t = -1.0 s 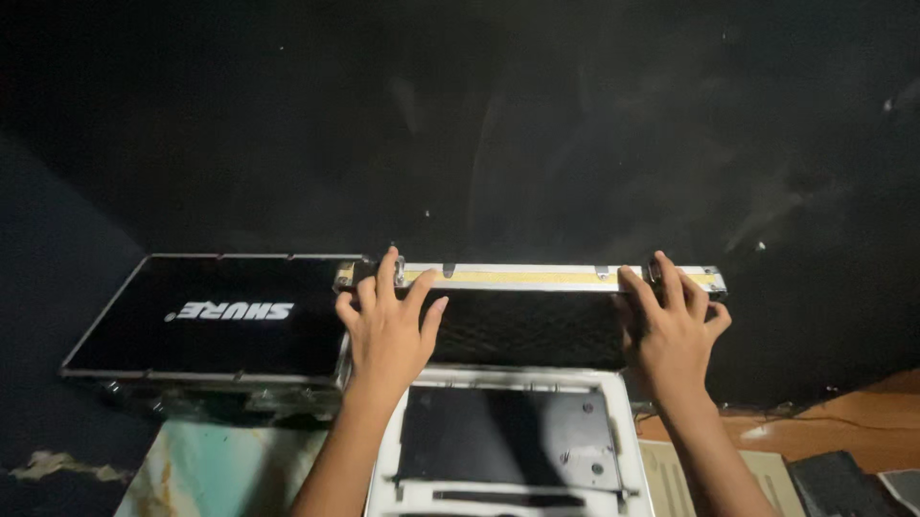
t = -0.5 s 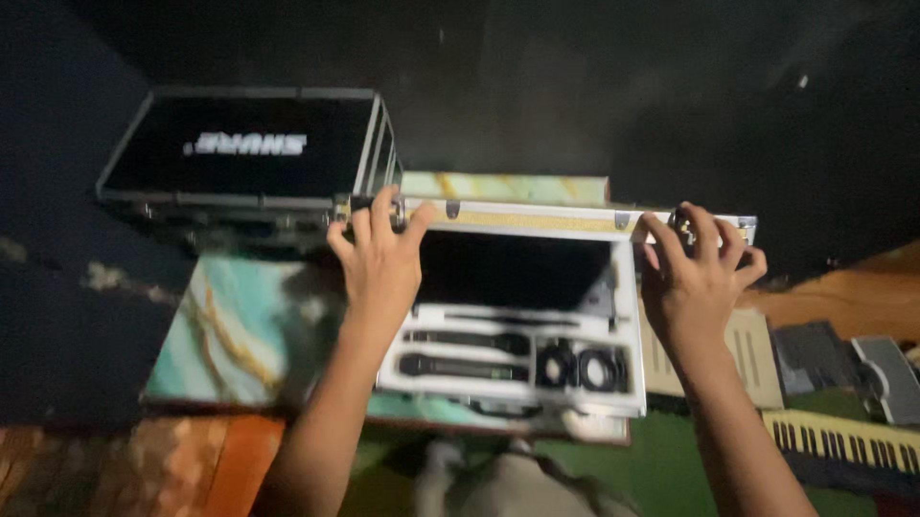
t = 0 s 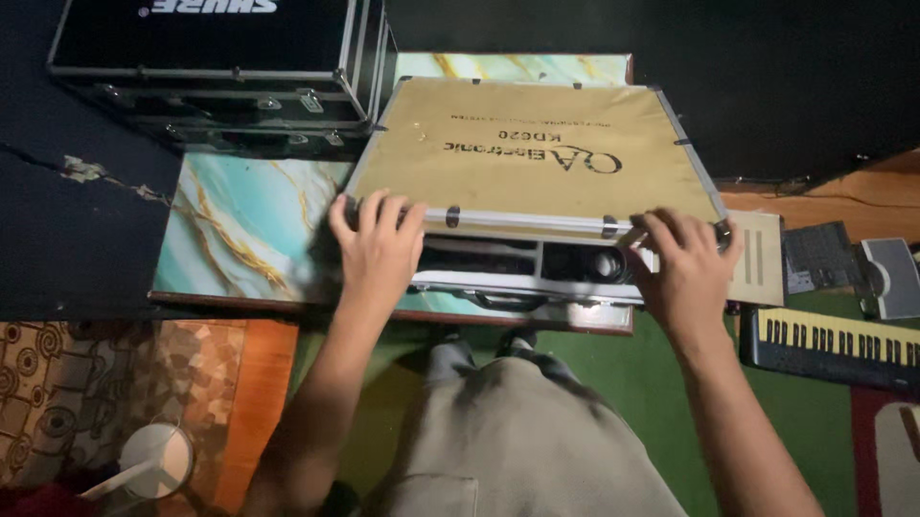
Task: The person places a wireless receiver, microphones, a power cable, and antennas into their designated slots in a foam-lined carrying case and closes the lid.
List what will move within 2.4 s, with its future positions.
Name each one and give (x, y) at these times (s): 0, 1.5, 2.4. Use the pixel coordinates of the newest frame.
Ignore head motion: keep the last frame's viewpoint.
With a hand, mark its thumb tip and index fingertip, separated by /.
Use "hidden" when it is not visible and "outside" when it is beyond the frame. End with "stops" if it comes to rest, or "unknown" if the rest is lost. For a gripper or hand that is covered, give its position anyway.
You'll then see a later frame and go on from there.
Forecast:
gold carrying case lid: (532, 152) (503, 188) (510, 185)
left hand: (419, 232)/(419, 208) (421, 292)/(428, 268) (501, 248)/(499, 209)
right hand: (625, 250)/(641, 217) (578, 299)/(582, 283) (500, 249)/(506, 214)

